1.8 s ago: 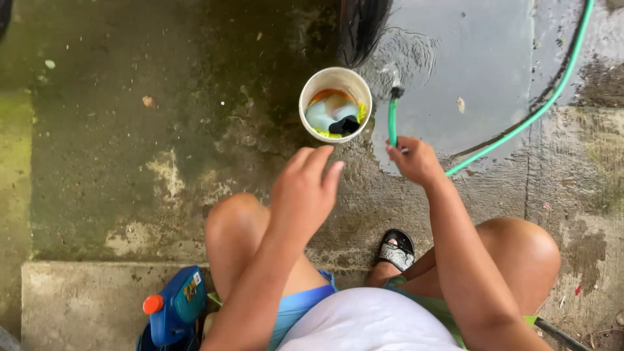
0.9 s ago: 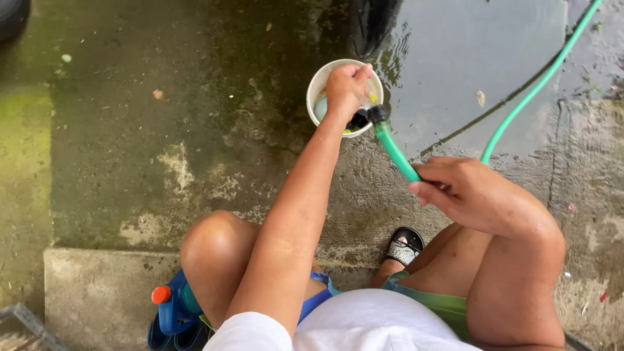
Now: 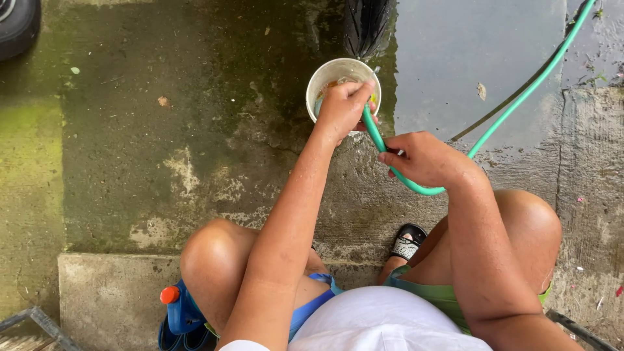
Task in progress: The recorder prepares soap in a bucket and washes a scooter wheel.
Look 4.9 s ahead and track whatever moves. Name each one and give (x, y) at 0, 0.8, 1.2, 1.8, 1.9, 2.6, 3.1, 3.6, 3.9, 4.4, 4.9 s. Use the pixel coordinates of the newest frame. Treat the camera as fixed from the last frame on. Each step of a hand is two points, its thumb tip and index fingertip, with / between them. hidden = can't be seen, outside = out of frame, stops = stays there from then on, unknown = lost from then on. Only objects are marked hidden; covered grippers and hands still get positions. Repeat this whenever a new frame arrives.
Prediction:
green garden hose: (379, 143) (360, 177) (355, 175) (362, 189) (357, 190) (361, 197) (359, 194) (359, 202) stops
white plastic bucket: (343, 96) (343, 96) (347, 93) (362, 117) stops
light blue sponge: (332, 103) (332, 103) (332, 103) (332, 103) (332, 103) (350, 96) (346, 97) (343, 93) (341, 90) hidden hidden
yellow and black scrubber: (356, 113) (356, 113) (356, 113) (356, 113) (356, 113) (356, 113) (348, 116) (341, 119) (359, 117) (338, 121) (360, 131)
left hand: (367, 76)/(375, 96) (349, 133)/(348, 142) (344, 117)/(343, 126) (357, 136)/(349, 149) (353, 144)/(347, 155) (355, 147)/(345, 156) (354, 148)/(346, 157) (352, 156)/(343, 165) (353, 151)/(345, 157) (357, 151)/(349, 156) (354, 157)/(346, 163)
right hand: (380, 157)/(389, 159) (325, 100)/(323, 97) (335, 141)/(342, 135) (348, 147)/(351, 134) (350, 144)/(352, 134) (354, 125)/(366, 116) (359, 151)/(354, 134) (357, 132)/(360, 125) (356, 121)/(365, 117) (358, 151)/(342, 134) (360, 128)/(359, 127)

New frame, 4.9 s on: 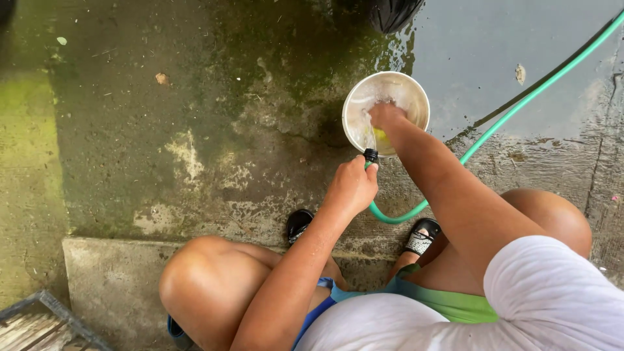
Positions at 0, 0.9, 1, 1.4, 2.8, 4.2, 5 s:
green garden hose: (380, 215) (380, 220) (380, 219) (380, 222) (385, 220) (388, 208) (362, 190)
yellow and black scrubber: (380, 133) (398, 122) (402, 120) (382, 144) (392, 143) hidden hidden
left hand: (375, 166)/(364, 170) (377, 168)/(368, 173) (376, 169)/(367, 173) (377, 172)/(367, 176) (383, 169)/(371, 174) (389, 161)/(378, 166) (356, 145)/(349, 137)
right hand: (376, 120)/(375, 117) (369, 143)/(366, 108) (369, 142)/(362, 109) (378, 143)/(360, 116) (387, 129)/(384, 121) (365, 120)/(371, 112) (391, 132)/(384, 116)

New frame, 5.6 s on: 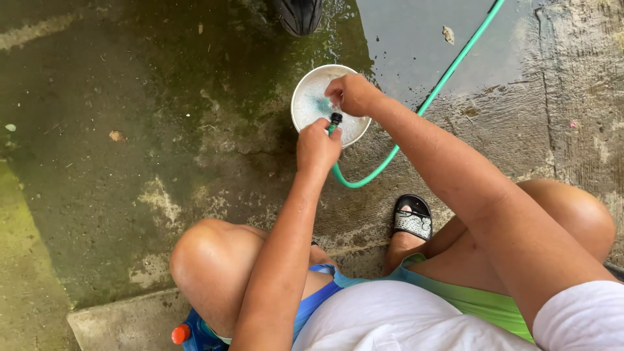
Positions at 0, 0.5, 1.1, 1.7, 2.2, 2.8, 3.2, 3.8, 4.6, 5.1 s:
green garden hose: (343, 180) (367, 190) (359, 135) (368, 93) (417, 35) (350, 82) (314, 96) (297, 69) (307, 73) (302, 83)
left hand: (338, 128)/(328, 126) (362, 141)/(352, 148) (331, 84)/(326, 68) (352, 14)/(359, 31) (368, 22)/(370, 33) (360, 27)/(363, 39) (322, 56)/(320, 65) (305, 69)/(303, 75) (246, 229)/(247, 221) (197, 117)/(194, 102)
right hand: (335, 104)/(328, 96) (326, 74)/(340, 95) (328, 79)/(330, 85) outside outside outside outside/(272, 11) outside outside outside/(256, 9)

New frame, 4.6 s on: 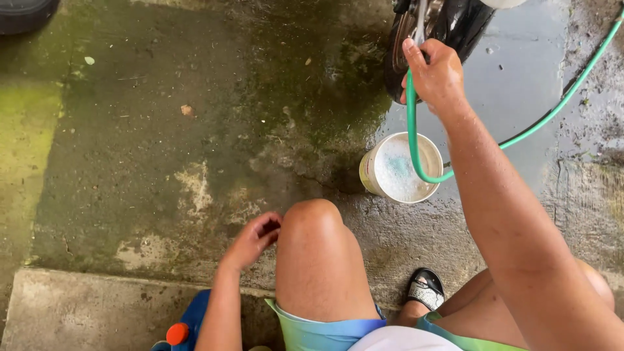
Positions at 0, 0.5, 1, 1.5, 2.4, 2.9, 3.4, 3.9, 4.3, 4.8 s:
green garden hose: (412, 127) (406, 133) (426, 131) (521, 162) (518, 165) (507, 168) (535, 153) (540, 152) (549, 155) (544, 147)
left hand: (280, 235)/(284, 229) (313, 122)/(309, 110) (394, 12)/(404, 12) (477, 55)/(481, 55) (457, 75)/(457, 77) (431, 69)/(431, 65) (444, 72)/(442, 64) (448, 88)/(446, 84) (453, 90)/(449, 87) (511, 87)/(509, 83)
right hand: (405, 38)/(410, 60) (391, 47)/(399, 69) (419, 48)/(422, 72) (538, 69)/(517, 91) (528, 85)/(509, 106) (499, 108)/(491, 124) (563, 67)/(543, 84) (567, 64)/(555, 85) (577, 66)/(562, 83) (578, 58)/(561, 84)

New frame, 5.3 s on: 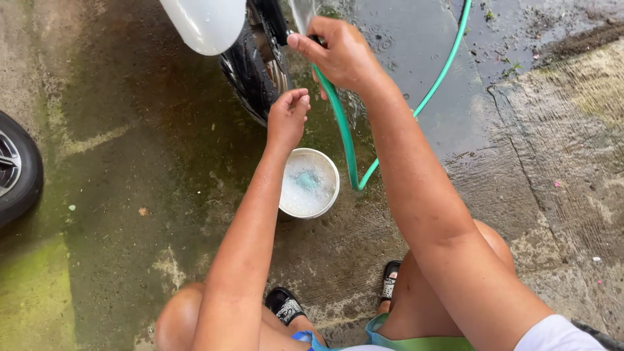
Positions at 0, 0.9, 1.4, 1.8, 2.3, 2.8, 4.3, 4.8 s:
green garden hose: (342, 122) (315, 21) (266, 97) (301, 27) (265, 129) (286, 185) (354, 175) (345, 175)
left hand: (307, 96)/(308, 92) (292, 98)/(289, 93) (288, 97)/(293, 96) (290, 96)/(293, 95) (286, 103)/(291, 102) (259, 92)/(269, 89) (236, 111)/(230, 96) (253, 106)/(242, 90)
right hand: (290, 40)/(313, 58) outside (166, 7)/(203, 20) outside (184, 58)/(217, 70) (242, 130)/(262, 139) (298, 121)/(313, 136) (295, 120)/(314, 133)

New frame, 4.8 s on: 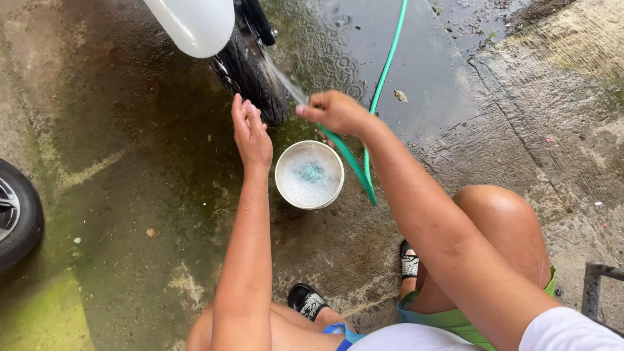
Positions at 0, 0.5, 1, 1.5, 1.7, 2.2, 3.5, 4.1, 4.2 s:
green garden hose: (351, 161) (351, 157) (340, 154) (333, 159) (313, 189) (278, 188) (299, 191) (280, 214) (286, 218)
left hand: (252, 108)/(238, 95) (254, 107)/(241, 95) (268, 108)/(249, 96) (271, 103)/(252, 91) (249, 115)/(237, 106) (221, 127)/(213, 123) (244, 100)/(241, 93) (207, 122)/(209, 117) (214, 119)/(213, 113)
right hand: (296, 114)/(315, 125) (295, 99)/(314, 113) (290, 97)/(310, 111) (279, 109)/(299, 120) (264, 145)/(283, 153) (221, 139)/(242, 146) (254, 137)/(274, 150) (234, 160)/(252, 166) (243, 169)/(262, 177)

